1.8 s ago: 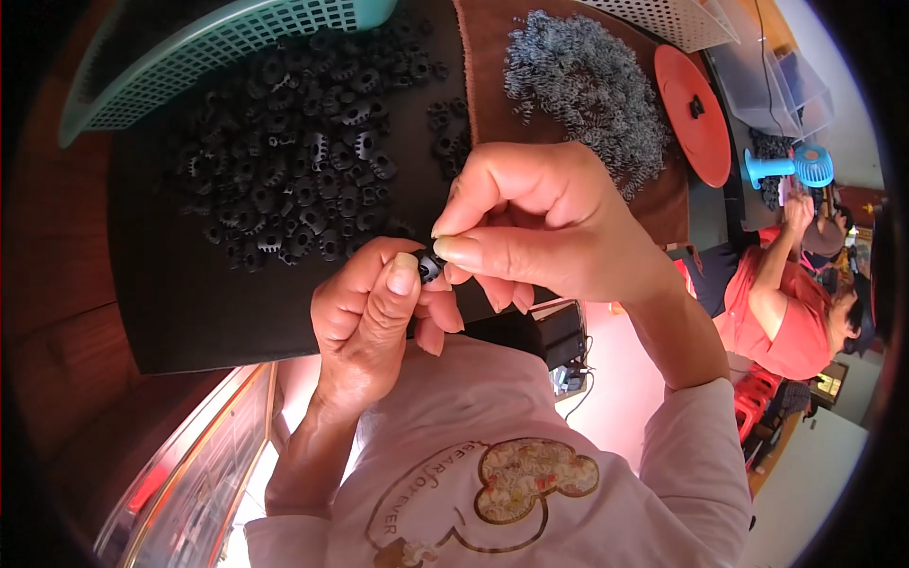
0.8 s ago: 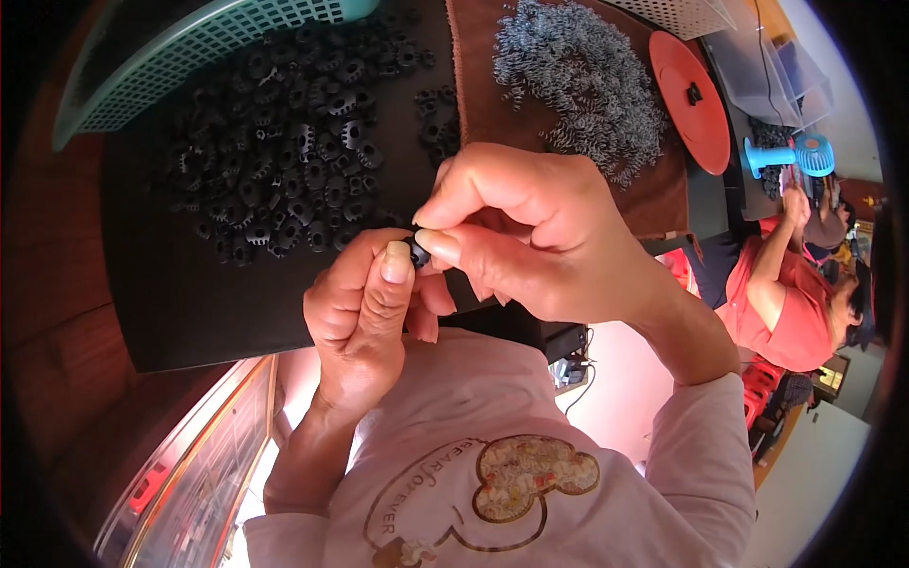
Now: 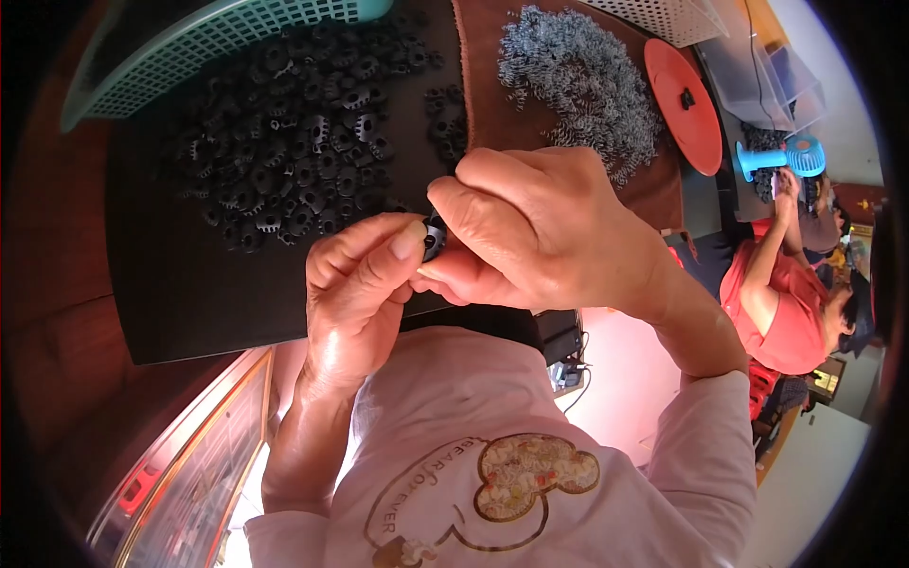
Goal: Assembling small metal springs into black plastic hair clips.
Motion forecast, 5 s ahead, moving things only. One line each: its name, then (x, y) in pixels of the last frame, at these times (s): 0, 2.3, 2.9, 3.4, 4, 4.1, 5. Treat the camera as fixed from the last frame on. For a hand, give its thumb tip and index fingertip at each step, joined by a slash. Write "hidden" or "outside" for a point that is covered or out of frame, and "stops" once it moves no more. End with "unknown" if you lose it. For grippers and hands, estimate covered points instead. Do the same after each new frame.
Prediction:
left hand: (384, 244)/(424, 221) (445, 255)/(476, 249) (448, 250)/(477, 247) (433, 238)/(408, 162) (424, 241)/(431, 220) (429, 243)/(435, 222) (441, 254)/(450, 229)

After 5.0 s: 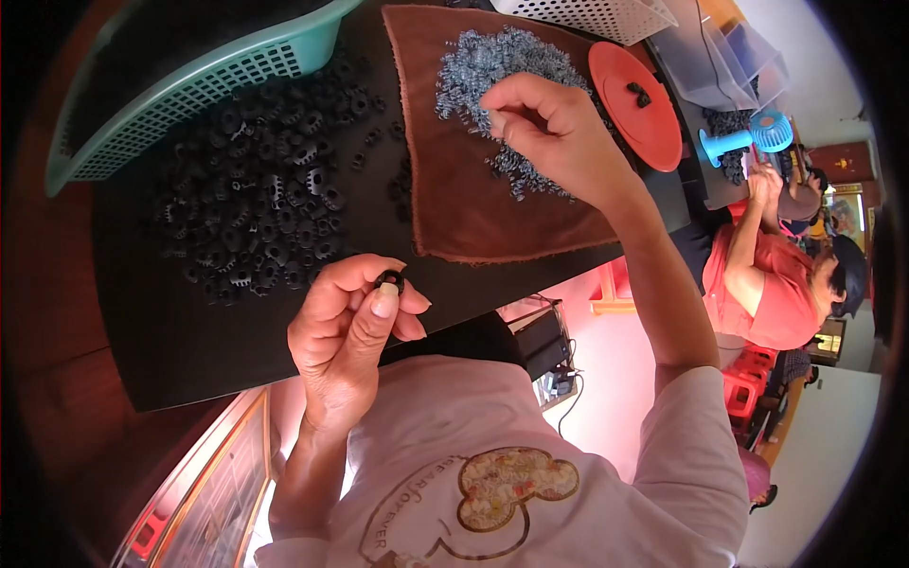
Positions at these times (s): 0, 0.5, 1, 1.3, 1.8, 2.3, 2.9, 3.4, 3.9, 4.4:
black plastic hair clip: (389, 283) (388, 279) (392, 284) (373, 284) (387, 284) (390, 286) (388, 282) (369, 275) (373, 273) (377, 272)
small metal spring: (493, 119) (438, 254) (401, 269) (377, 278) hidden hidden hidden hidden hidden hidden
small black plastic insert: hidden hidden hidden hidden hidden hidden hidden (391, 217) (384, 258) (386, 261)
left hand: (389, 294)/(397, 269) (374, 286)/(394, 263) (371, 289)/(385, 262) (355, 287)/(365, 267) (361, 290)/(375, 267) (368, 289)/(389, 264) (370, 289)/(393, 267) (344, 277)/(373, 254) unknown
right hand: (503, 121)/(496, 113) (454, 231)/(440, 227) (408, 261)/(401, 255) (404, 266)/(424, 267) (391, 306)/(423, 287) (389, 166)/(383, 159) (380, 161)/(371, 151) (387, 237)/(396, 218) (404, 249)/(400, 242) (405, 263)/(407, 257)

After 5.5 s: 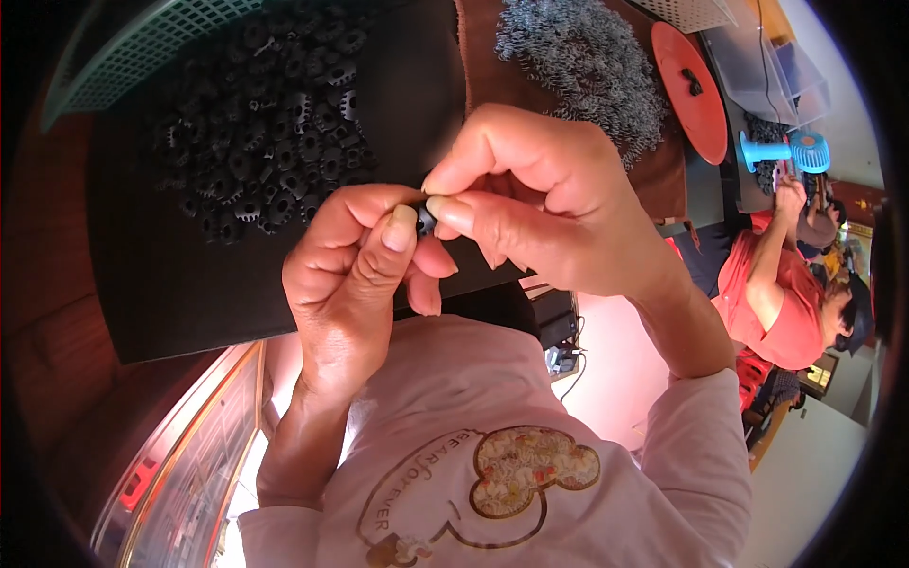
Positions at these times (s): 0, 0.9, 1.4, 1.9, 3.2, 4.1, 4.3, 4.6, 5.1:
black plastic hair clip: (423, 219) (437, 221) (444, 240) (582, 127) hidden hidden hidden hidden hidden
left hand: (396, 218)/(424, 205) (411, 208)/(428, 203) (421, 218)/(433, 220) (433, 232)/(454, 230) (445, 250)/(462, 248) (446, 252)/(462, 253) (446, 254)/(462, 251) (445, 252)/(460, 248) (437, 242)/(454, 243)
right hand: (451, 210)/(462, 208) (450, 248)/(454, 188) (449, 235)/(484, 219) (572, 152)/(605, 116) (452, 47)/(419, 31) (449, 26)/(431, 29) (449, 65)/(444, 49) (433, 107)/(440, 79) (433, 107)/(448, 93)

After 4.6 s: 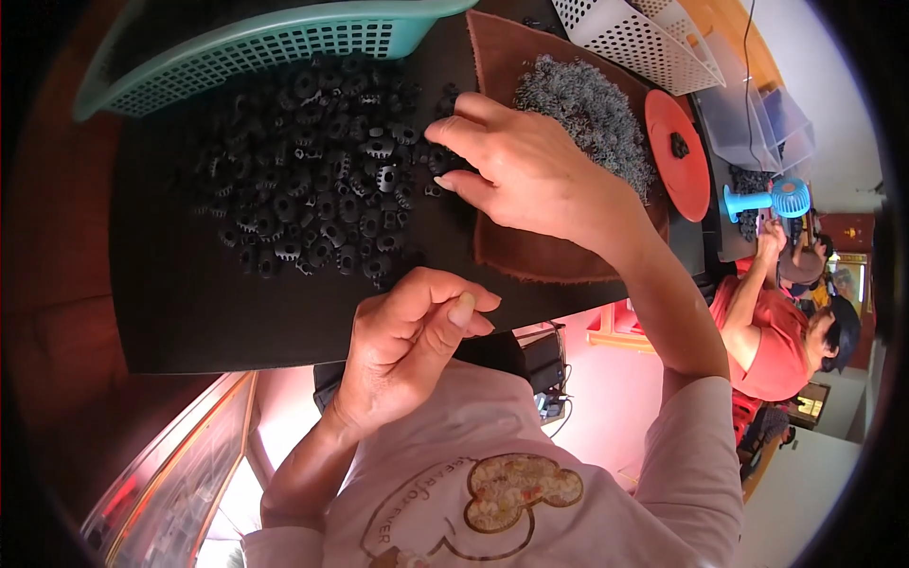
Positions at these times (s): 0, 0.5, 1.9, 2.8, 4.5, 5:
black plastic hair clip: hidden (443, 157) (430, 279) (436, 287) hidden (443, 303)
left hand: (468, 304)/(478, 301) (463, 296)/(474, 297) (402, 274)/(426, 263) (402, 269)/(438, 259) unknown
right hand: (459, 177)/(467, 152) (459, 177)/(473, 165) (489, 274)/(480, 246) (448, 307)/(440, 272) (579, 191)/(577, 188) (568, 170)/(572, 167)

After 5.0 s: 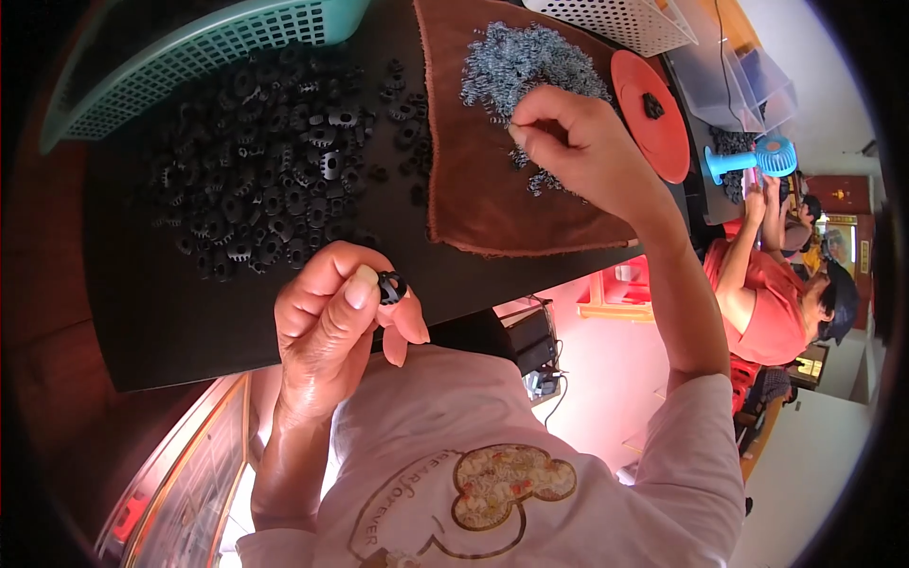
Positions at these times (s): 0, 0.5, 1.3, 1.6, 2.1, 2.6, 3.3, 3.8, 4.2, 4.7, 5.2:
black plastic hair clip: (389, 288) (377, 260) (378, 264) (380, 268) (380, 269) (384, 281) (385, 282) (383, 282) (386, 277) (398, 279) (400, 279)
small metal spring: (508, 126) (430, 234) (388, 253) hidden hidden hidden hidden hidden hidden hidden hidden
small black plastic insert: hidden hidden hidden hidden hidden hidden hidden (406, 215) (420, 253) (412, 273) (413, 274)
left hand: (352, 276)/(392, 282) (338, 250)/(383, 253) (334, 252)/(385, 255) (341, 255)/(386, 258) (336, 253)/(381, 261) (344, 271)/(387, 275) (346, 274)/(387, 269) (345, 275)/(385, 272) (347, 266)/(391, 276) (355, 266)/(395, 266) (364, 264)/(400, 275)
right hand: (525, 135)/(529, 132) (459, 224)/(452, 212) (414, 255)/(404, 247) (414, 257)/(402, 255) (419, 275)/(392, 256) (524, 166)/(511, 148) (425, 198)/(436, 187) (421, 233)/(424, 211) (444, 253)/(436, 240) (443, 275)/(442, 266) (432, 281)/(424, 263)

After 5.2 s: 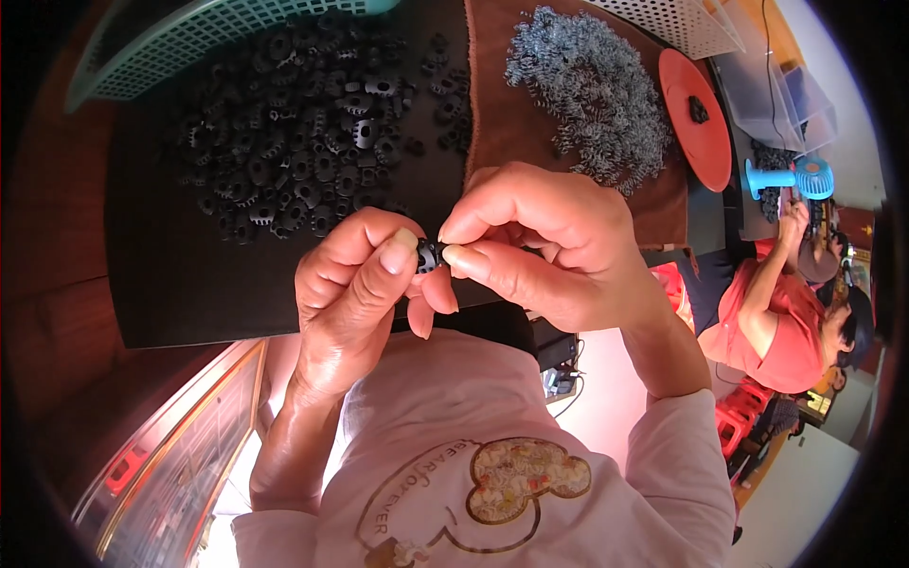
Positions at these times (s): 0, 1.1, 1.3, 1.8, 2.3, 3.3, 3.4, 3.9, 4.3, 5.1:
black plastic hair clip: (426, 256) (430, 262) (433, 261) (442, 256) (439, 263) (440, 251) (440, 251) (443, 241) (449, 243) (458, 248)
left hand: (389, 236)/(427, 252) (412, 249)/(433, 265) (414, 252)/(433, 266) (425, 249)/(439, 260) (422, 255)/(442, 264) (421, 253)/(436, 258) (422, 254)/(435, 258) (418, 241)/(434, 231) (430, 247)/(442, 238) (446, 242)/(458, 244)
right hand: (461, 262)/(454, 241) (474, 261)/(475, 272) (478, 257)/(476, 271) (468, 255)/(462, 255) (476, 253)/(485, 266) (455, 252)/(463, 244) (454, 250)/(469, 241) (437, 275)/(468, 211) (441, 267)/(470, 211) (448, 267)/(491, 236)

